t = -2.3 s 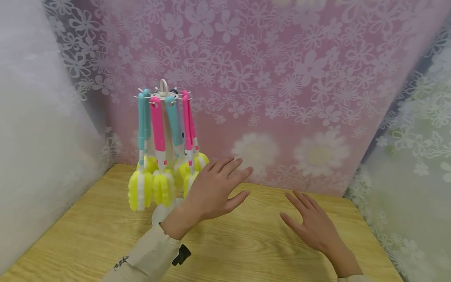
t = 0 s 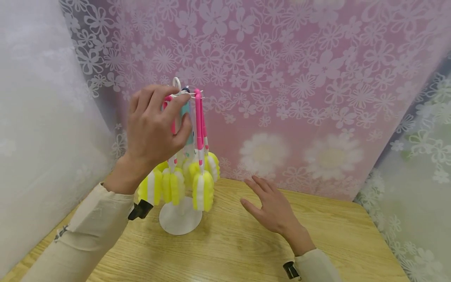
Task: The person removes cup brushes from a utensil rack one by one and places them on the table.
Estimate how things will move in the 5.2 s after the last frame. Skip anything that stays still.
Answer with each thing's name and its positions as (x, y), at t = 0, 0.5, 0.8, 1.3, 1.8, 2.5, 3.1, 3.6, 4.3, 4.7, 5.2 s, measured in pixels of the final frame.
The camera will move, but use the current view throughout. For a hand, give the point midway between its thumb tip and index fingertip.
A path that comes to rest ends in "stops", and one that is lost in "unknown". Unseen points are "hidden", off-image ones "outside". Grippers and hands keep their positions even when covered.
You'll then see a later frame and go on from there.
pink-handled yellow sponge brush: (201, 157) (201, 157) (201, 157) (201, 157) (201, 157) (201, 155) (199, 154) (203, 155) (241, 178) (242, 206) (237, 222)

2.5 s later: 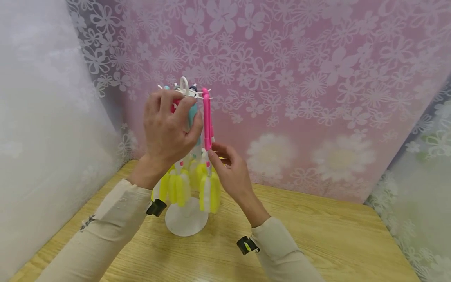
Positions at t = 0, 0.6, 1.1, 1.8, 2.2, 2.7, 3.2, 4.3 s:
pink-handled yellow sponge brush: (209, 157) (207, 156) (211, 157) (250, 181) (251, 208) (245, 225) (242, 230) (236, 231)
right hand: (215, 149) (210, 144) (214, 143) (256, 166) (256, 193) (251, 210) (248, 215) (247, 213)

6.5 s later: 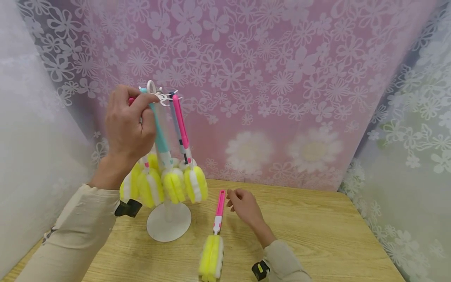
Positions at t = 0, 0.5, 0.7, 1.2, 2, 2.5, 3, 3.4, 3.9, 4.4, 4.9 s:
pink-handled yellow sponge brush: (187, 153) (187, 153) (187, 153) (184, 152) (187, 152) (205, 150) (229, 166) (242, 191) (242, 216) (239, 226) (237, 231)
left hand: (157, 103) (155, 103) (155, 102) (168, 105) stops
right hand: (232, 195) (215, 166) (206, 155) (192, 143) (191, 143) (211, 141) (235, 153) (249, 174) (248, 197) (245, 208) (242, 214)

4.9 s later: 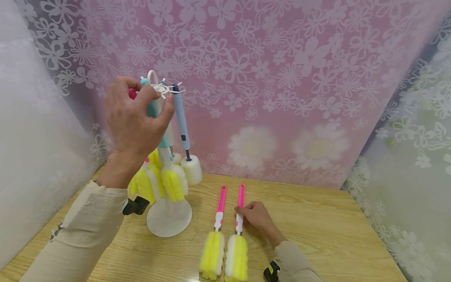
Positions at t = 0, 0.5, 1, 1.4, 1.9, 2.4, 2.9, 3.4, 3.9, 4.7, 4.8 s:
pink-handled yellow sponge brush: (239, 229) (235, 229) (234, 231) (235, 231) (233, 236) stops
left hand: (169, 97) (168, 98) (168, 97) (168, 98) (165, 100) (153, 99) (152, 94) (155, 95) (166, 98) stops
right hand: (244, 211) (241, 214) (241, 215) (241, 214) (242, 212) (243, 212) (244, 212) (245, 210) (248, 181) (199, 140) (195, 137)

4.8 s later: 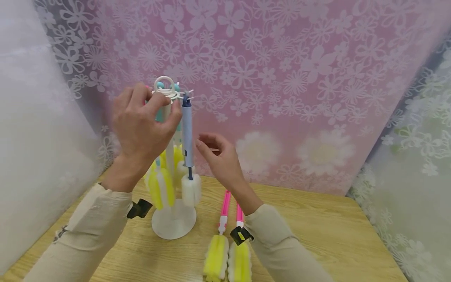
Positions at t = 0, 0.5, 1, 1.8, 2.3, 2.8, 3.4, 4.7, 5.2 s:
blue-handled white sponge brush: (188, 152) (188, 151) (188, 151) (224, 154) (261, 177) (272, 208) (262, 234) (258, 237) (259, 238)
right hand: (203, 141) (192, 141) (193, 142) (230, 144) (268, 164) (279, 188) (266, 213) (261, 220) (269, 216)

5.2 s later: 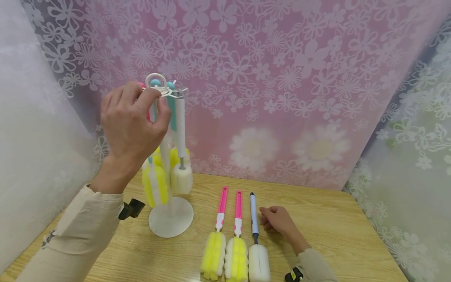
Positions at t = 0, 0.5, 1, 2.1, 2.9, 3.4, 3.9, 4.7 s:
white-handled white sponge brush: (181, 144) (181, 144) (181, 144) (181, 144) (179, 148) (185, 146) (231, 146) (293, 192)
left hand: (164, 99) (157, 100) (151, 101) (166, 101) stops
right hand: (265, 212) (269, 202) (259, 189) (197, 146) (183, 142) (189, 140) (236, 139) (299, 174)

